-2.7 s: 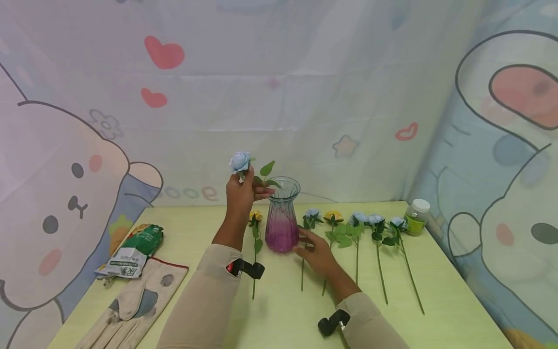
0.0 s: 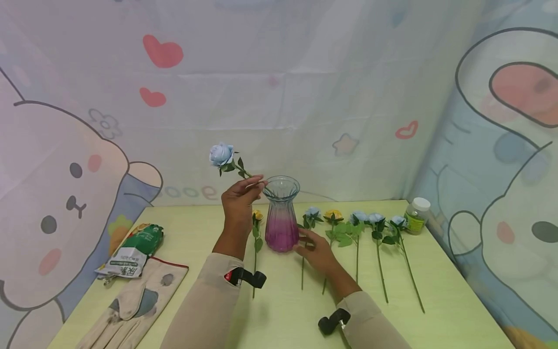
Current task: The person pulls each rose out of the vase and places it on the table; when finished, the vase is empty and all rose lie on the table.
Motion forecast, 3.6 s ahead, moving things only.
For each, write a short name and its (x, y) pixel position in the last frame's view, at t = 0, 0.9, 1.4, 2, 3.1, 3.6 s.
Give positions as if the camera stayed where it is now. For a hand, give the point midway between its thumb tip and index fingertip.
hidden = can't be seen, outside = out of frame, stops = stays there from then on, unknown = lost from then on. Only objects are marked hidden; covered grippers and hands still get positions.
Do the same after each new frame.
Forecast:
light blue artificial rose: (244, 174) (220, 174) (212, 180) (213, 191) (236, 244) (236, 246)
left hand: (262, 180) (242, 177) (229, 179) (226, 189) (240, 240) (241, 244)

